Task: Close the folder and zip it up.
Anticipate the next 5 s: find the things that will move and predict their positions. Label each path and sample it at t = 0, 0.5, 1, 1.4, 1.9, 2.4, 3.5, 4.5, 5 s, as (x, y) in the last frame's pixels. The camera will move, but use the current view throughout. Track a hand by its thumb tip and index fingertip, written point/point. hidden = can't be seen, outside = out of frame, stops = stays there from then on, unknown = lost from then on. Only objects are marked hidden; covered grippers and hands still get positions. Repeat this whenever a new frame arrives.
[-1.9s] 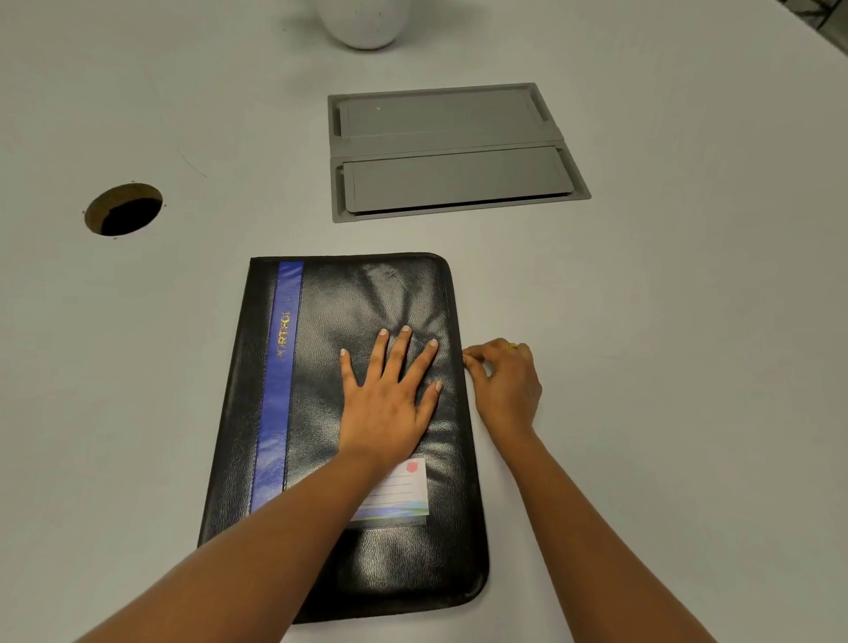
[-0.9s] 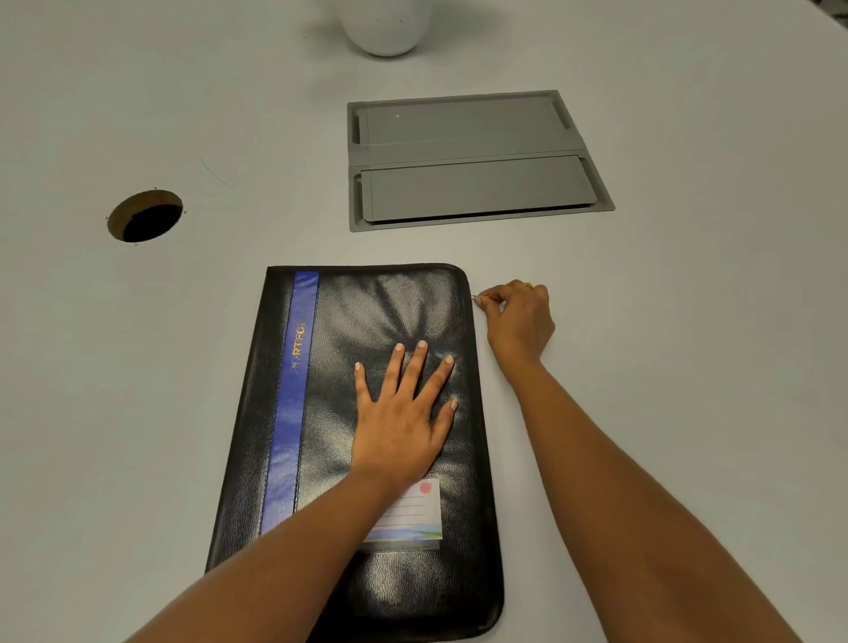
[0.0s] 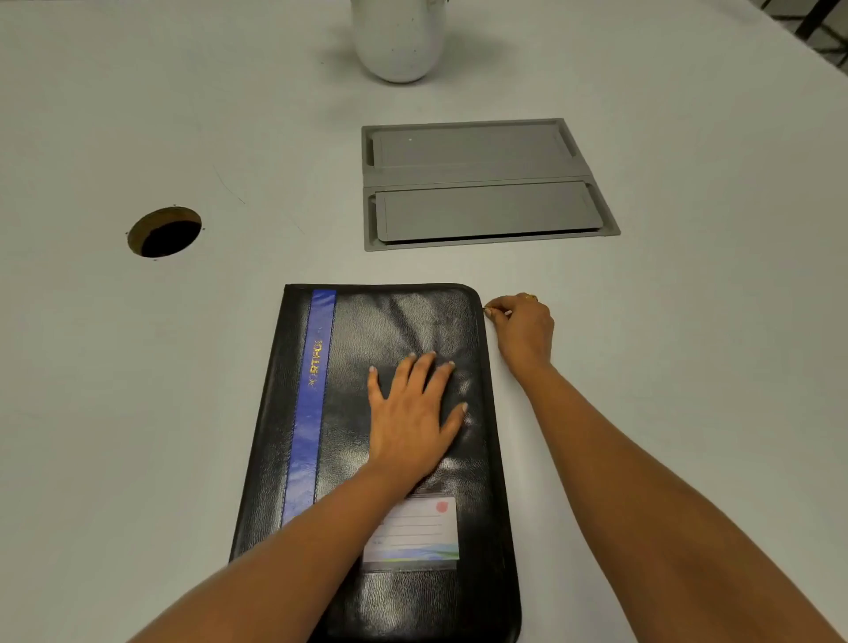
black zip portfolio folder with blue stripe: (379, 456) (379, 457) (380, 456) (380, 456) (380, 455) (386, 453) (281, 535) hidden hidden
left hand: (462, 400)/(449, 360) (444, 375)/(424, 325) (443, 375)/(425, 324) (443, 374)/(425, 324) (444, 373)/(425, 323) (336, 314)/(283, 300) outside unknown
right hand: (495, 305)/(489, 304) (488, 297)/(481, 297) (472, 277)/(471, 279) (460, 272)/(461, 274) (458, 274)/(459, 275) (476, 274)/(463, 279) outside unknown

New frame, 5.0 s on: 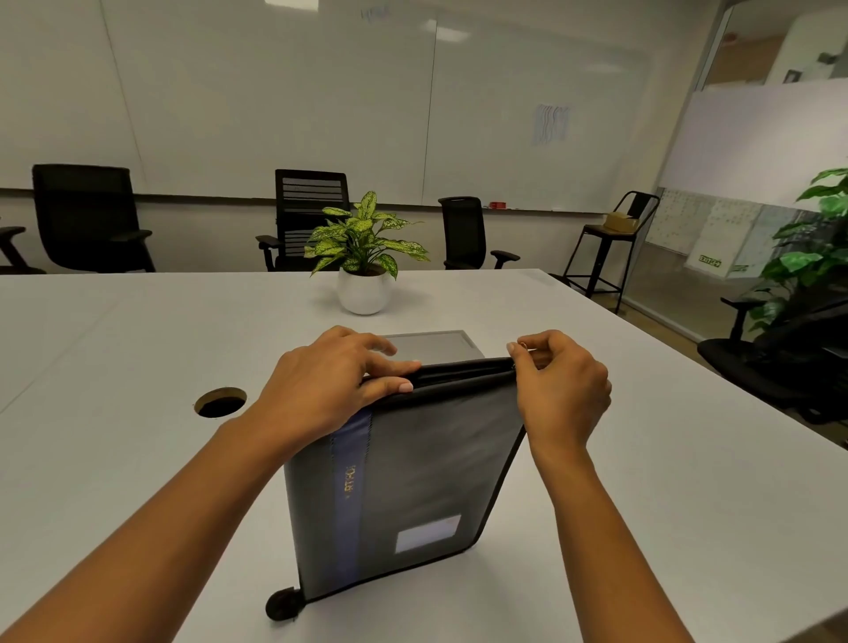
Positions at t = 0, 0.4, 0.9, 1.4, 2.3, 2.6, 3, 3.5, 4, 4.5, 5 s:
black zip portfolio folder with blue stripe: (398, 483) (407, 484) (405, 484) (400, 485) (400, 480) (403, 477) (403, 472) (403, 470) (397, 472) (397, 465) (384, 454)
left hand: (410, 379)/(424, 355) (410, 387)/(425, 359) (414, 386)/(425, 358) (411, 376)/(416, 356) (412, 337)/(396, 345) (385, 337)/(372, 345) (311, 330)/(301, 343) (289, 333)/(273, 340) (264, 333)/(248, 337) (319, 449)/(301, 425) (312, 513)/(295, 494)
right hand: (518, 336)/(528, 335) (546, 366)/(553, 369) (525, 334)/(530, 337) (419, 337)/(425, 340) (425, 341)/(420, 346) (421, 336)/(419, 344) (413, 318)/(411, 327) (412, 311)/(410, 325) (426, 313)/(425, 321) (457, 335)/(477, 325) (450, 481)/(467, 453)

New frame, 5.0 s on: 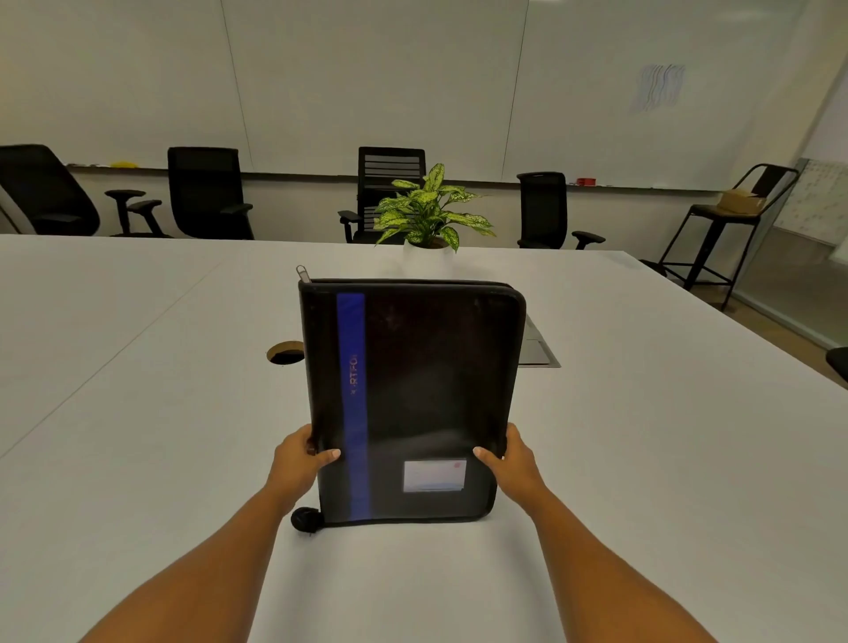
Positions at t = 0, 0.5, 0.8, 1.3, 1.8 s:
black zip portfolio folder with blue stripe: (411, 408) (404, 386) (400, 402) (396, 435) (395, 435)
left hand: (338, 448)/(328, 431) (340, 413)/(330, 400) (338, 418)/(332, 412) (337, 441)/(329, 440) (342, 449)/(329, 446)
right hand: (472, 443)/(496, 421) (470, 410)/(479, 401) (463, 411)/(466, 406) (451, 435)/(459, 434) (448, 438)/(461, 434)

